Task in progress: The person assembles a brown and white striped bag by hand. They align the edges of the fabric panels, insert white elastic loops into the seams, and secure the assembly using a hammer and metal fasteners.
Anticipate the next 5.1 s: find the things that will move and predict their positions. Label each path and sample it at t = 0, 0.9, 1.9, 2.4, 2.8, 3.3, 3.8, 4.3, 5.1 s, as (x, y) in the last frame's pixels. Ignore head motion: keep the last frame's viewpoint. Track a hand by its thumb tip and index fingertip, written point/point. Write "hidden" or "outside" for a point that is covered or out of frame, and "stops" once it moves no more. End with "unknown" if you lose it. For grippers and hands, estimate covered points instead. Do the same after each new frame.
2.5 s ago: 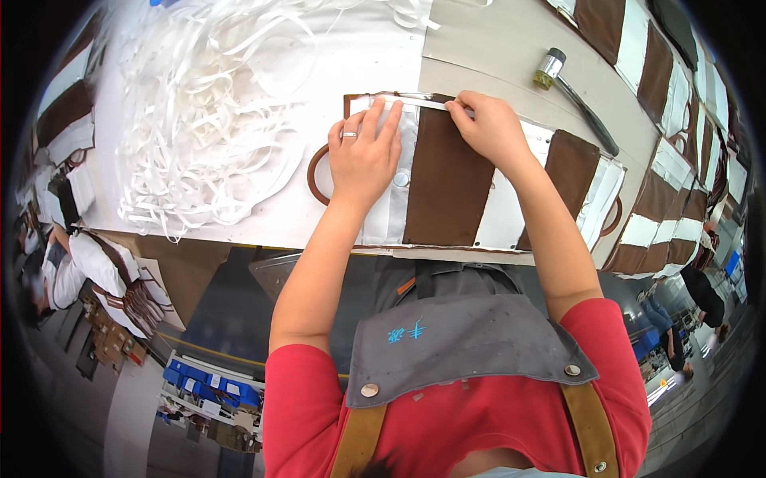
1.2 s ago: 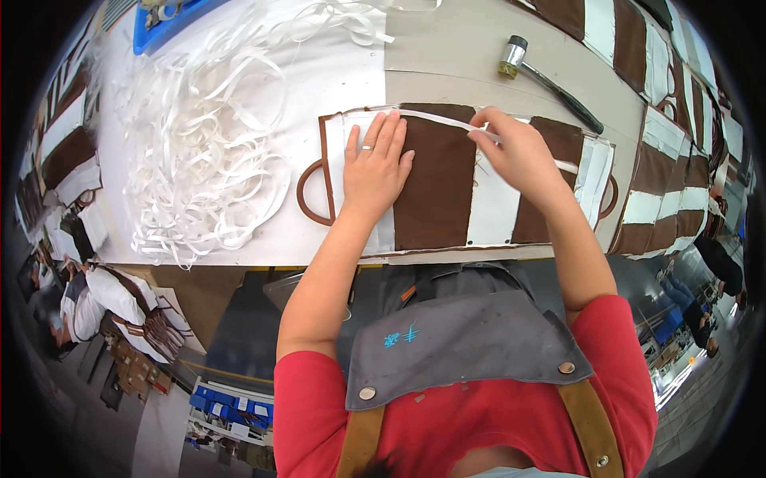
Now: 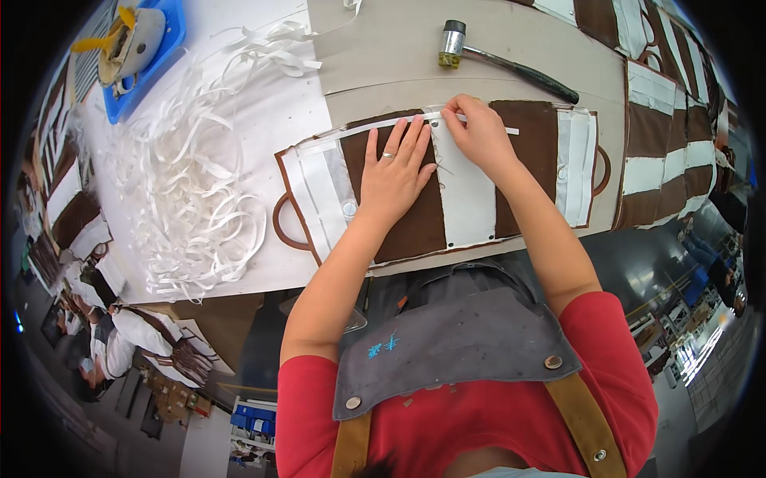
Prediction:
white tape strip: (426, 117) (415, 121) (442, 113) (448, 113) (454, 115) (462, 114) (461, 113) (467, 118) (448, 129)
left hand: (431, 165)/(426, 126) (406, 154)/(394, 122) (441, 158)/(434, 121) (487, 158)/(487, 123) (485, 152)/(488, 118) (483, 151)/(487, 116) (489, 149)/(490, 112) (490, 144)/(490, 108) (386, 155)/(364, 122)
right hand: (446, 112)/(451, 111) (441, 111)/(449, 109) (502, 110)/(504, 108) (499, 108)/(503, 106) (506, 116)/(510, 115) (506, 109)/(505, 111) (500, 104)/(507, 108) (518, 127)/(514, 110) (507, 127)/(489, 102)

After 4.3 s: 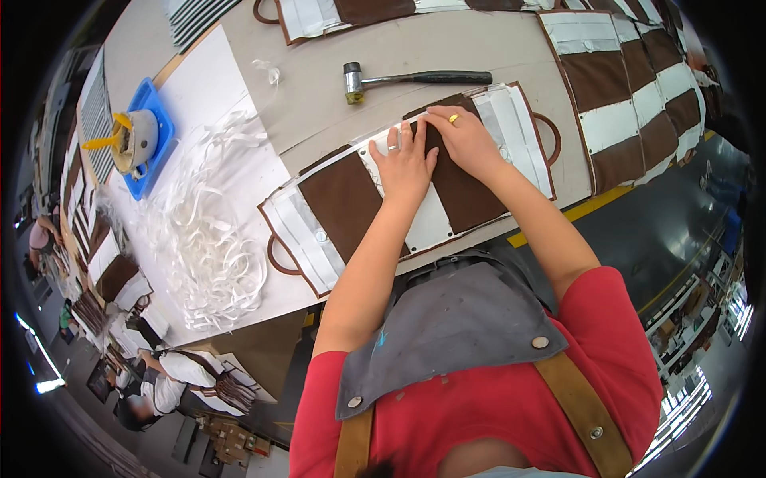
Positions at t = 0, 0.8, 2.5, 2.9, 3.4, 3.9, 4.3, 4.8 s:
curly white tape strip: hidden hidden (371, 196) (410, 190) (381, 269) (362, 235) (389, 199) (457, 209)
left hand: (433, 151)/(419, 120) (347, 186)/(321, 165) (267, 196)/(325, 178) (271, 240)/(330, 200) (324, 298)/(367, 230) (249, 318)/(274, 248) (243, 313)/(264, 271) (452, 238)/(426, 206)
right hand: (446, 127)/(437, 114) (442, 131)/(418, 115) (441, 187)/(435, 189) (511, 133)/(491, 133) (420, 211)/(429, 167) (432, 197)/(431, 184) (514, 85)/(508, 91) (469, 203)/(464, 200)

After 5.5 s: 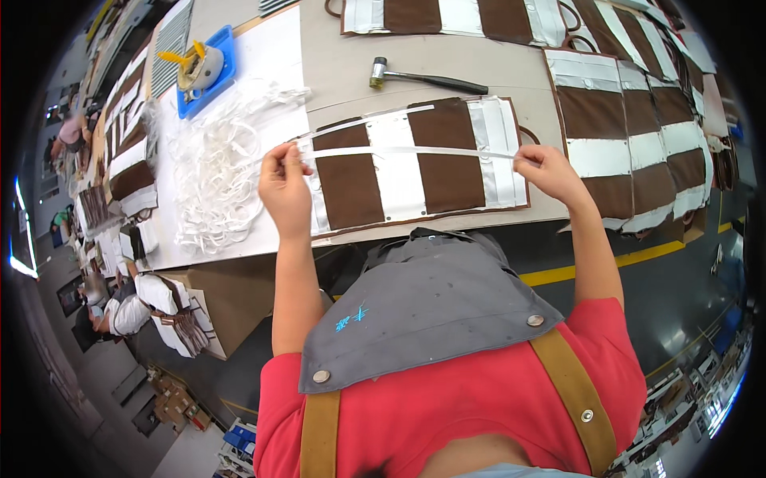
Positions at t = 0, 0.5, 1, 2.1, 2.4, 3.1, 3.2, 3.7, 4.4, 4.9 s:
curly white tape strip: (409, 149) (418, 150) (490, 209) (501, 185) (500, 183) (500, 183) (499, 182) (508, 164) (508, 172) (507, 170)
left hand: (290, 148)/(294, 146) (363, 176)/(365, 169) (394, 157)/(394, 149) (442, 144)/(443, 127) (442, 145)/(442, 128) (444, 142)/(441, 126) (443, 140)/(440, 125) (444, 137)/(440, 122) (458, 141)/(453, 114) (471, 145)/(465, 117)
right hand: (519, 163)/(520, 168) (529, 173)/(530, 164) (458, 149)/(461, 154) (447, 111)/(456, 113) (447, 109)/(454, 112) (447, 110)/(453, 113) (449, 110)/(454, 113) (475, 106)/(480, 109) stops

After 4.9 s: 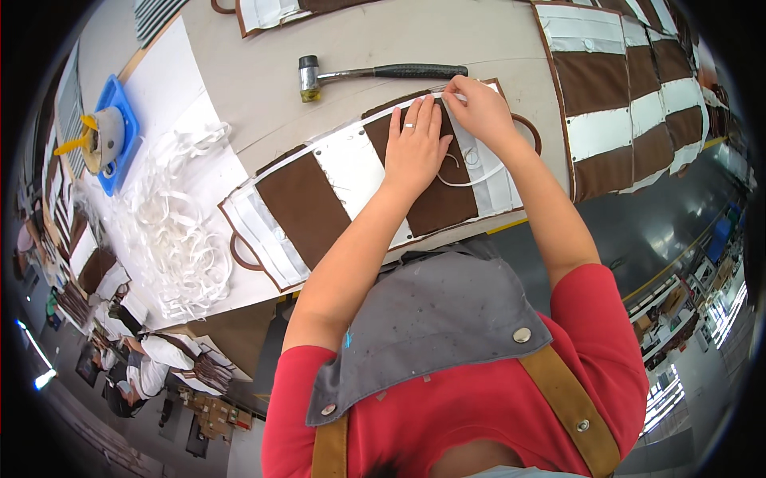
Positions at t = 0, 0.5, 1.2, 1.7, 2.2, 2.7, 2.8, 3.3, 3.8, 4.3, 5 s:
curly white tape strip: (497, 168) (496, 162) (493, 166) (498, 164) (482, 171) (461, 169) (459, 168) (450, 175) (451, 179) (476, 183) (482, 181)
mallet with black handle: (378, 72) (378, 72) (378, 72) (378, 72) (378, 72) (378, 72) (378, 72) (379, 70) (361, 38) stops
left hand: (447, 138)/(434, 105) (449, 139)/(435, 103) (457, 133)/(445, 96) (450, 130)/(444, 95) (447, 132)/(446, 106) (464, 104)/(458, 96) (464, 104)/(458, 97) (471, 101)/(469, 97) (449, 131)/(457, 122) (449, 153)/(457, 125) (457, 135)/(461, 110)
right hand: (447, 94)/(451, 93) (472, 91)/(476, 90) (471, 88)/(475, 88) (480, 97)/(482, 94) (483, 99)/(485, 96) (481, 131)/(482, 125) (481, 131)/(481, 123) (477, 131)/(477, 125) (485, 119)/(486, 115) (488, 105)/(491, 107) (486, 106)/(489, 103)

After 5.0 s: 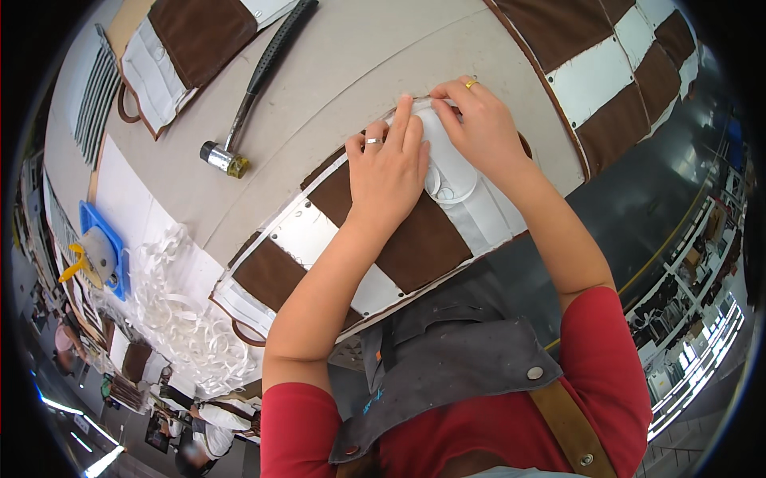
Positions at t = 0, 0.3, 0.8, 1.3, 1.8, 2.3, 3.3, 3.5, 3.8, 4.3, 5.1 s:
curly white tape strip: (472, 191) (474, 191) (475, 191) (457, 201) (432, 204) stops
left hand: (420, 148)/(412, 118) (424, 154)/(423, 122) (431, 159)/(431, 124) (429, 162)/(419, 129) (424, 154)/(417, 125) (397, 136)/(392, 109) (361, 134)/(357, 100) (362, 139)/(359, 102) (362, 139)/(358, 102) (372, 206)/(379, 185) (322, 378)/(322, 373)
right hand: (439, 101)/(441, 96) (437, 99)/(441, 93) (437, 98)/(442, 94) (423, 126)/(426, 121) (473, 183)/(467, 158) (464, 224)/(462, 199) (426, 183)/(417, 169) (463, 163)/(460, 150) (421, 226)/(412, 217) (364, 275)/(351, 265) (293, 304)/(287, 296)

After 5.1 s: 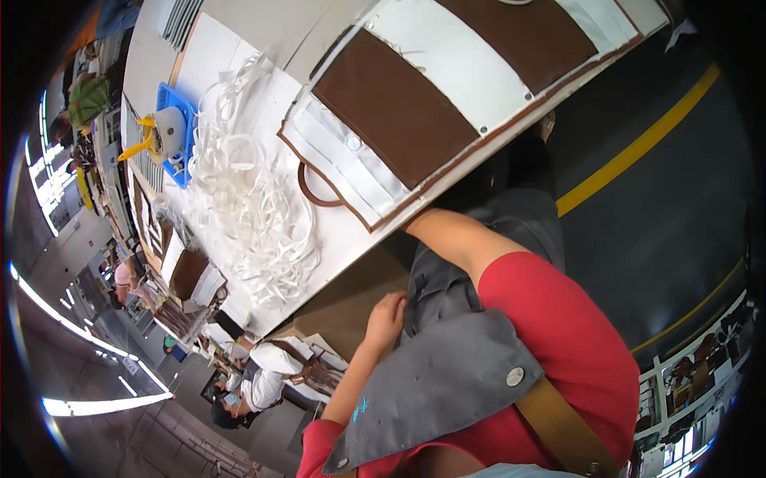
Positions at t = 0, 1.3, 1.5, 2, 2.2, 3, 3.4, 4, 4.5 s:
curly white tape strip: outside outside outside outside outside outside outside (498, 9) outside
left hand: (403, 300)/(404, 294) outside outside outside outside outside outside (593, 0)/(592, 2) outside

